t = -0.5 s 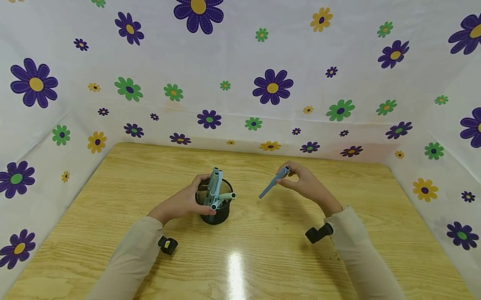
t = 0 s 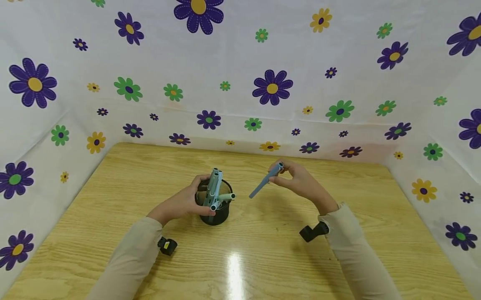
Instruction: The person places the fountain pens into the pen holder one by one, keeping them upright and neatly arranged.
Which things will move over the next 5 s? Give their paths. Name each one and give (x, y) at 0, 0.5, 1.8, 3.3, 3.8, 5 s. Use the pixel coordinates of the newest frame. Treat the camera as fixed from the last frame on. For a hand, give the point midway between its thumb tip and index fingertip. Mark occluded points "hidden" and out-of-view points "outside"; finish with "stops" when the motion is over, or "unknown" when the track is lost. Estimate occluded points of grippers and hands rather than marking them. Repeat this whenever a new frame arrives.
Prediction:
blue fountain pen: (266, 181) (259, 175) (235, 176) (228, 185) (226, 184) (224, 196)
right hand: (270, 176) (264, 170) (239, 171) (230, 181) (229, 181) (228, 190)

